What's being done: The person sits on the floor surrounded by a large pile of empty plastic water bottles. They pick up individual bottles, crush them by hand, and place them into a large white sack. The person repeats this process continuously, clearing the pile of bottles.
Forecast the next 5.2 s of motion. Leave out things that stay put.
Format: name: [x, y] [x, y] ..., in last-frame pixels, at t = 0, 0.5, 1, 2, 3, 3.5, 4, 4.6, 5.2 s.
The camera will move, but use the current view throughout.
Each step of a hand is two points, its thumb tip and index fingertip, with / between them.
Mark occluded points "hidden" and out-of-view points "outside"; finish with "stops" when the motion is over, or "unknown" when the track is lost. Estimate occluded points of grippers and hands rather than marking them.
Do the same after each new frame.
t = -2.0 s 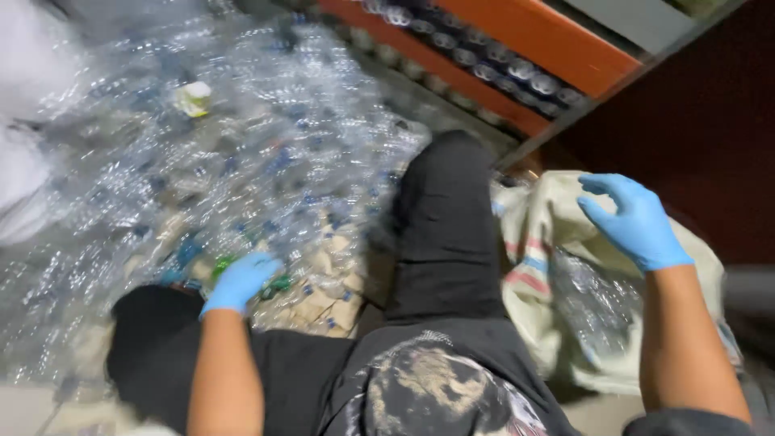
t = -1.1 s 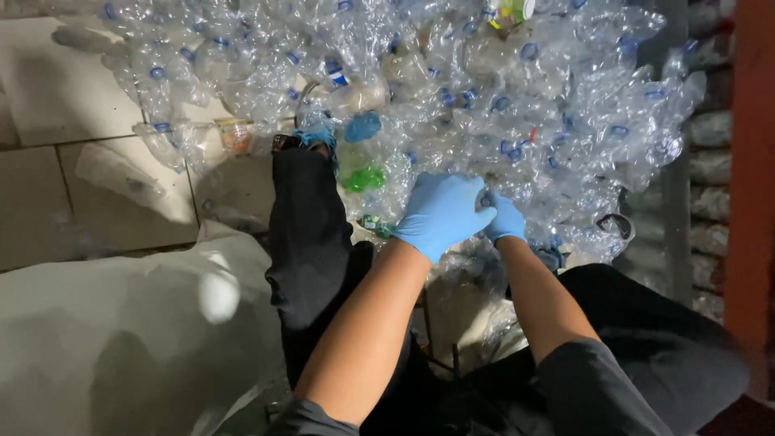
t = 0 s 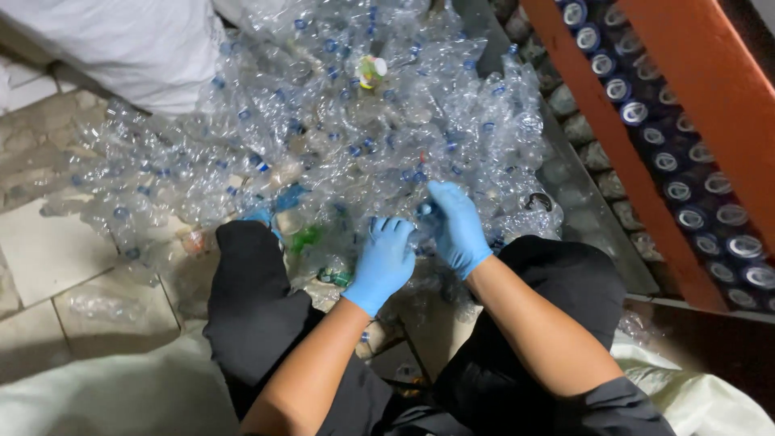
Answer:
clear plastic bottle with blue neck ring: [418, 225] [416, 278] [411, 224] [410, 228] outside outside outside hidden hidden
left hand: [409, 252]/[410, 236] [419, 318]/[430, 279] [433, 254]/[420, 246] [405, 275]/[410, 252] [365, 287]/[360, 267] [364, 292]/[358, 274] [366, 299]/[362, 275] [380, 279]/[369, 252] [392, 259]/[383, 249]
right hand: [429, 184]/[433, 192] [399, 229]/[414, 252] [415, 196]/[413, 186] [388, 232]/[392, 212] outside outside outside [603, 282]/[607, 240] [405, 178]/[409, 166]

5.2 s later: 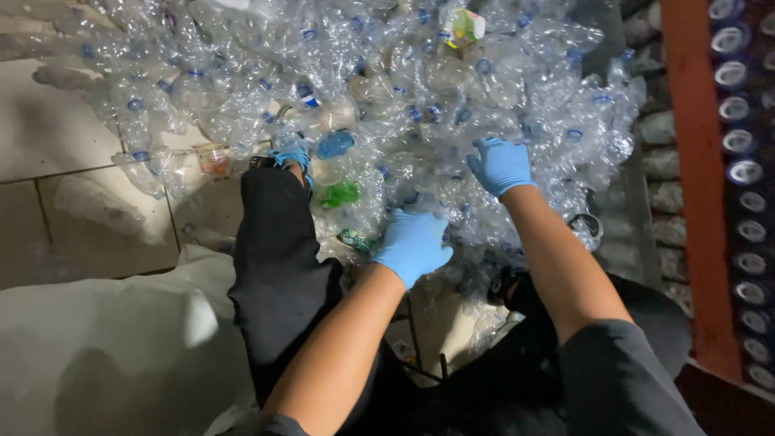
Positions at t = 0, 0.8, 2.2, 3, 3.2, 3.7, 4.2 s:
clear plastic bottle with red neck ring: [475, 157] [477, 134] [507, 221] [508, 279] [490, 221] [495, 192] [494, 214]
left hand: [450, 247]/[439, 232] [453, 223]/[475, 164] [483, 248]/[488, 214] [473, 323]/[491, 320] [484, 275]/[497, 252] [457, 201]/[463, 177] [469, 231]/[465, 215]
right hand: [470, 159]/[476, 146] [493, 164]/[497, 158] [519, 228]/[519, 190] [529, 283]/[505, 263] [514, 217]/[526, 172] [462, 193]/[476, 172] [484, 235]/[500, 161]

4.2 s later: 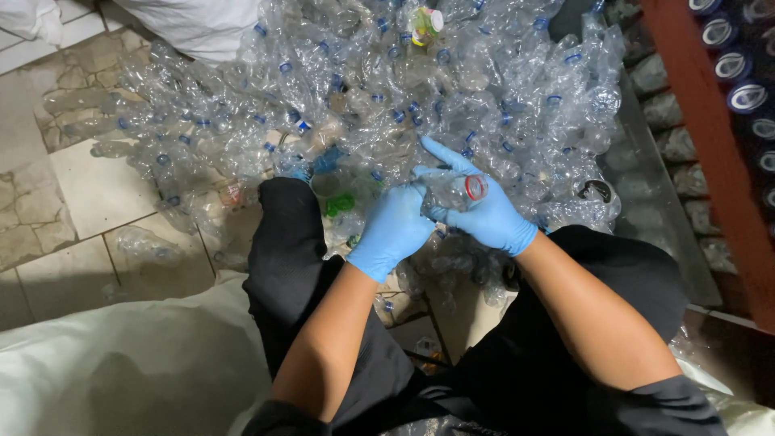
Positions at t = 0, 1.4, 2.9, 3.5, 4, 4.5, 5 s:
clear plastic bottle with red neck ring: [443, 194] [444, 245] [447, 296] [520, 138] outside outside hidden
left hand: [431, 215]/[427, 201] [461, 309]/[464, 310] [431, 353]/[468, 348] [441, 219]/[427, 184] [412, 268]/[415, 240] [409, 264]/[408, 247] [418, 269]/[420, 252]
right hand: [424, 214]/[426, 141] [457, 251]/[433, 219] [453, 343]/[417, 319] [528, 153]/[546, 108] outside outside outside

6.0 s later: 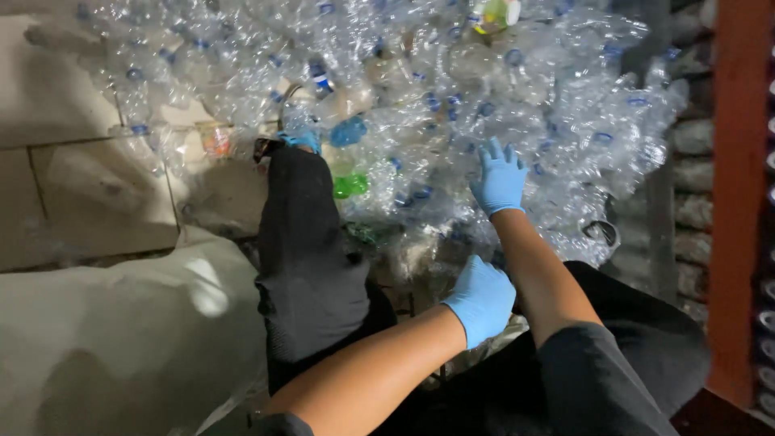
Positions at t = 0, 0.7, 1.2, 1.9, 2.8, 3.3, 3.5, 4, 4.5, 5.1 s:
clear plastic bottle with blue neck ring: hidden [546, 182] [519, 230] [570, 308] [557, 354] [569, 281] [542, 272] [569, 281] outside outside
left hand: [502, 303]/[496, 295] [493, 252]/[518, 193] [487, 257]/[476, 225] [607, 372]/[587, 374] [575, 425]/[589, 424] [564, 346]/[555, 307] [527, 328]/[524, 291] [497, 318]/[497, 281] [505, 331]/[500, 299] [458, 325]/[456, 296]
right hand: [476, 179]/[482, 153] [557, 188]/[562, 179] [555, 249]/[565, 197] [665, 349]/[658, 334] [664, 430]/[649, 415] [664, 296]/[658, 285] [626, 289]/[621, 258] [621, 283]/[621, 254] outside outside

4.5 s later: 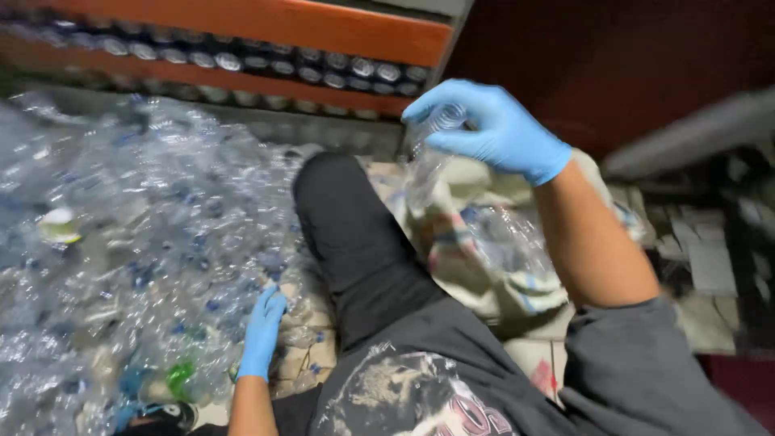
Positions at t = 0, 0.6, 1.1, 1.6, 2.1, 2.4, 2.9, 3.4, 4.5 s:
clear plastic bottle with blue neck ring: [431, 155] [570, 189] [503, 228] [503, 228] hidden hidden hidden hidden hidden
clear plastic bottle with blue neck ring: hidden hidden hidden hidden hidden hidden [190, 202] [120, 267] [178, 288]
left hand: [282, 299]/[275, 286] [292, 325]/[282, 313] [295, 330]/[287, 320] [292, 330]/[283, 317] [173, 314]/[153, 297] [167, 318]/[159, 311] [170, 296]/[160, 296] [108, 294]/[77, 281] [107, 298]/[123, 291]
right hand: [424, 142]/[409, 117] [565, 164]/[558, 136] [526, 187]/[524, 147] [509, 175]/[504, 139] [375, 136]/[353, 104] [199, 179]/[176, 155] [175, 212]/[154, 201] [100, 281]/[99, 284] [204, 273]/[142, 266]

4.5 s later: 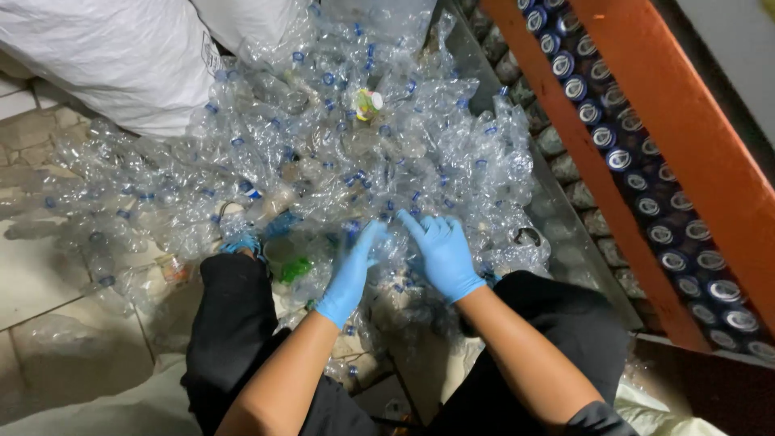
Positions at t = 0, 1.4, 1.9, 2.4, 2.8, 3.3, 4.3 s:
clear plastic bottle with blue neck ring: [390, 242] outside outside outside outside hidden hidden
right hand: [414, 255]/[402, 212] outside outside outside outside [511, 244]/[510, 223] [443, 282]/[455, 264]

